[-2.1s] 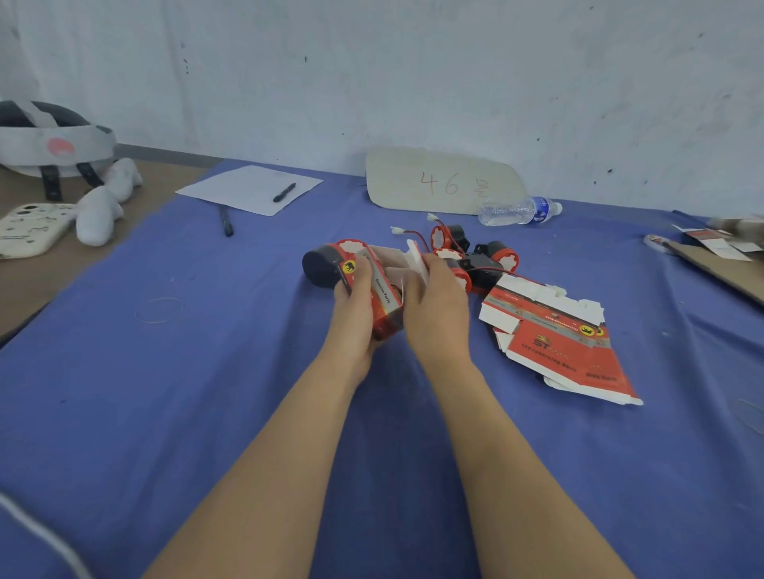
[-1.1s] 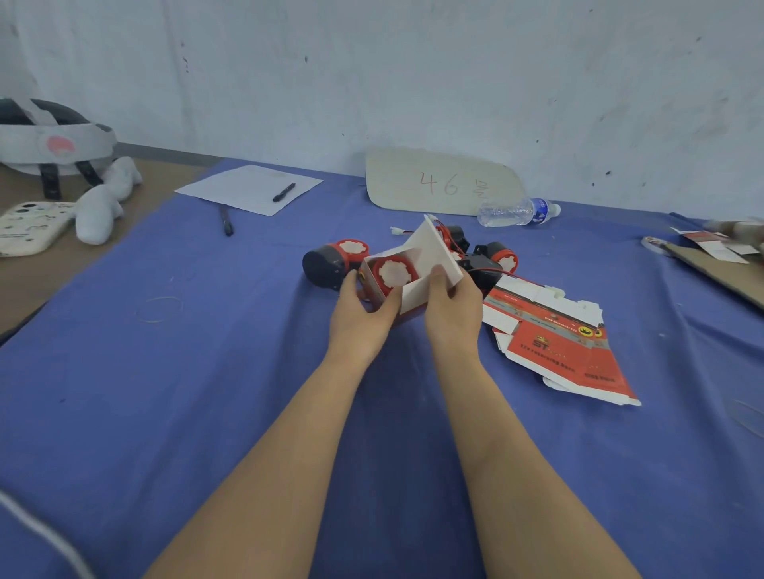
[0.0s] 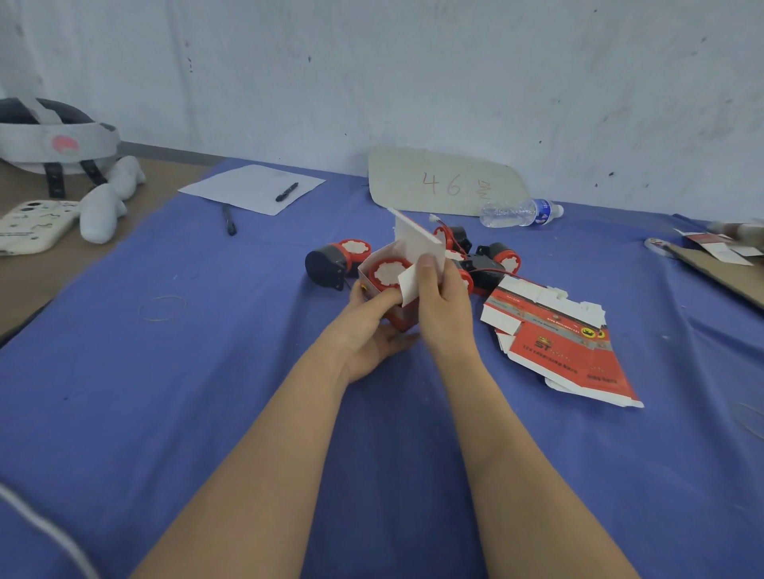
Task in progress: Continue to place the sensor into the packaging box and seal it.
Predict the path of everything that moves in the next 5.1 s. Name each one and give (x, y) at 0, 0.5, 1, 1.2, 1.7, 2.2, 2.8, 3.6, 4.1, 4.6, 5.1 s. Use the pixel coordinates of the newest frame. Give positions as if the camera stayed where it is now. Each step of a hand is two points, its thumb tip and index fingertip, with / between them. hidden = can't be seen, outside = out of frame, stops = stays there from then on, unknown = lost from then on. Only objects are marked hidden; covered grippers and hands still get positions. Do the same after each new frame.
red packaging box: (398, 277) (392, 277) (401, 274) (416, 276) (398, 278) (415, 277) (381, 284) (389, 288) (407, 280) (375, 275) (373, 276)
left hand: (413, 290)/(400, 272) (415, 305)/(394, 284) (419, 303)/(396, 275) (408, 286)/(423, 280) (404, 283)/(372, 245) (409, 288)/(409, 272) (404, 300)/(383, 262) (418, 310)/(368, 241) (412, 295)/(369, 243) (365, 268)/(381, 275) (363, 270)/(359, 269)
right hand: (424, 253)/(412, 255) (422, 253)/(404, 258) (409, 260)/(407, 257) (428, 258)/(426, 255) (422, 274)/(420, 236) (422, 258)/(417, 266) (394, 270)/(385, 251) (398, 272)/(388, 251) (411, 281)/(412, 256) (375, 280)/(367, 263) (385, 280)/(391, 265)

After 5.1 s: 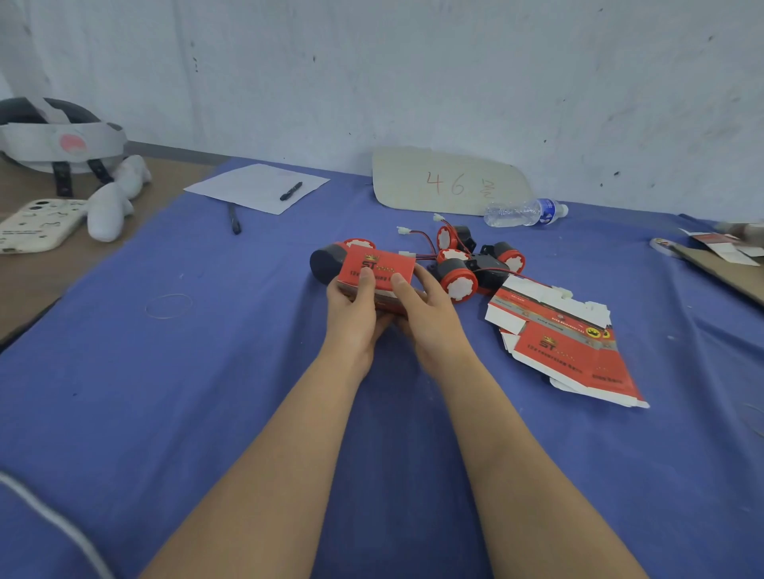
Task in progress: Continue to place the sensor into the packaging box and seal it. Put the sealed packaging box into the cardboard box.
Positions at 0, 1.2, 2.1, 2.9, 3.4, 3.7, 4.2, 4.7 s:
red packaging box: (377, 275) (390, 280) (402, 298) hidden hidden hidden hidden hidden
red packaging box: (561, 339) (561, 339) (561, 339) (561, 339) (560, 336) (543, 320) (530, 245) (388, 261)
left hand: (367, 269)/(363, 268) (360, 261)/(363, 270) (397, 269)/(396, 287) unknown
right hand: (390, 279)/(395, 264) (411, 278)/(411, 260) (428, 271)/(415, 281) unknown

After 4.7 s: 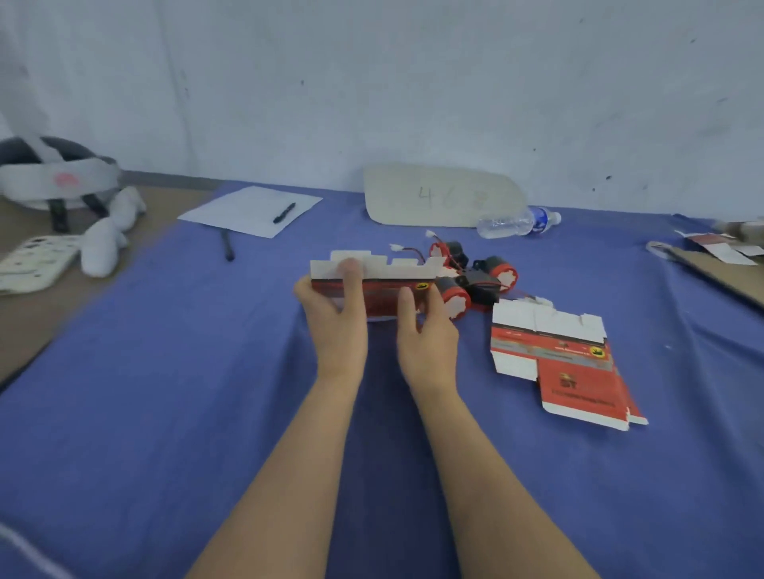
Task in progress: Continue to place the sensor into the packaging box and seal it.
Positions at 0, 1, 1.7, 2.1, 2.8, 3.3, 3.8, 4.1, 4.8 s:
red packaging box: (377, 284) (388, 283) (399, 296) (380, 298) (402, 303) (404, 305) (405, 312) (399, 325) (392, 298)
left hand: (349, 262)/(334, 278) (357, 279)/(352, 270) (384, 294)/(378, 262) (345, 312)/(348, 273) (371, 284)/(374, 270) (378, 287)/(382, 275) (380, 314)/(387, 288) (359, 297)/(381, 280) (355, 279)/(385, 278)
right hand: (407, 290)/(407, 275) (431, 283)/(437, 263) (409, 289)/(424, 269) (409, 276)/(405, 257) (419, 301)/(413, 277) (420, 290)/(409, 284) (426, 271)/(397, 285) (405, 299)/(395, 279) (396, 295)/(393, 284)

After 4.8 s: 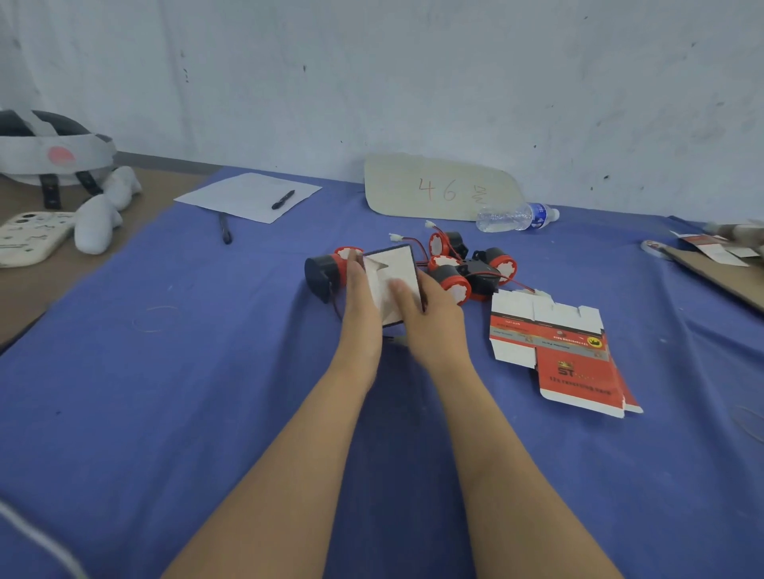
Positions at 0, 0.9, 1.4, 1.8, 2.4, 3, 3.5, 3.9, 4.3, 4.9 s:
red packaging box: (393, 284) (405, 269) (398, 273) (382, 276) (397, 274) (387, 284) (397, 285) (418, 267) (404, 280) (396, 282)
left hand: (359, 259)/(388, 261) (371, 254)/(394, 264) (385, 259)/(365, 264) (361, 275)/(342, 277) (399, 265)/(374, 263) (368, 302)/(371, 262) (366, 295)/(366, 252) (392, 250)/(417, 259) (363, 250)/(393, 258) (367, 247)/(394, 254)
right hand: (399, 278)/(396, 268) (373, 302)/(395, 278) (376, 310)/(370, 313) (400, 293)/(383, 267) (413, 290)/(399, 273) (406, 277)/(393, 272) (430, 252)/(407, 260) (470, 266)/(461, 260) (435, 262)/(462, 238) (439, 281)/(445, 266)

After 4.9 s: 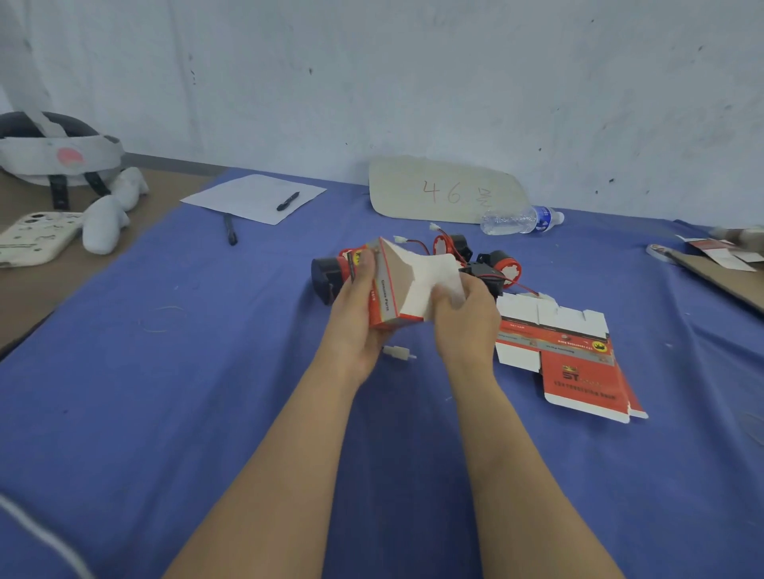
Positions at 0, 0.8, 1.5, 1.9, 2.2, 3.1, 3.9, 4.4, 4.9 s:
red packaging box: (401, 284) (397, 282) (406, 294) (442, 294) (448, 286) (247, 266) (406, 303) (399, 287) (388, 302)
red and black sensor: (330, 277) (330, 277) (330, 277) (330, 277) (330, 277) (325, 270) (420, 246) (394, 294) (373, 305)
left hand: (373, 249)/(400, 256) (355, 248)/(395, 248) (350, 280)/(367, 299) (401, 283)/(412, 255) (461, 293)/(434, 263) (259, 256)/(256, 284) (420, 330)/(388, 317) (396, 302)/(391, 286) (380, 301)/(359, 295)
right hand: (444, 283)/(451, 269) (442, 269)/(425, 279) (462, 272)/(437, 295) (456, 312)/(445, 300) (485, 292)/(489, 271) (306, 278)/(342, 251) (438, 282)/(437, 233) (400, 289)/(401, 290) (462, 280)/(453, 258)

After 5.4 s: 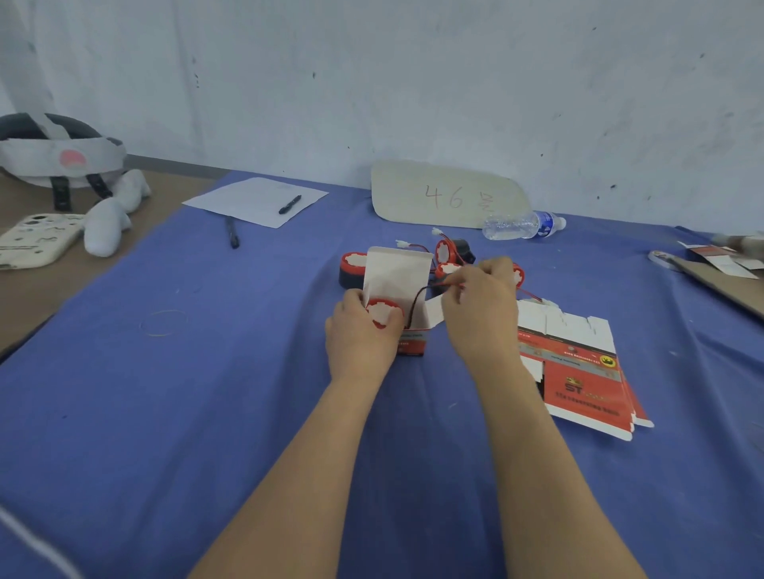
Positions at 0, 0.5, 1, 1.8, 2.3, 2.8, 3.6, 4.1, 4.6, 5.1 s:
right hand: (460, 285)/(452, 280) (426, 295)/(415, 290) (405, 295)/(416, 308) (418, 298)/(426, 287) (426, 293)/(420, 276) (414, 299)/(413, 294) (421, 300)/(421, 286) (422, 296)/(419, 292) (409, 308)/(431, 297) (424, 303)/(423, 269)

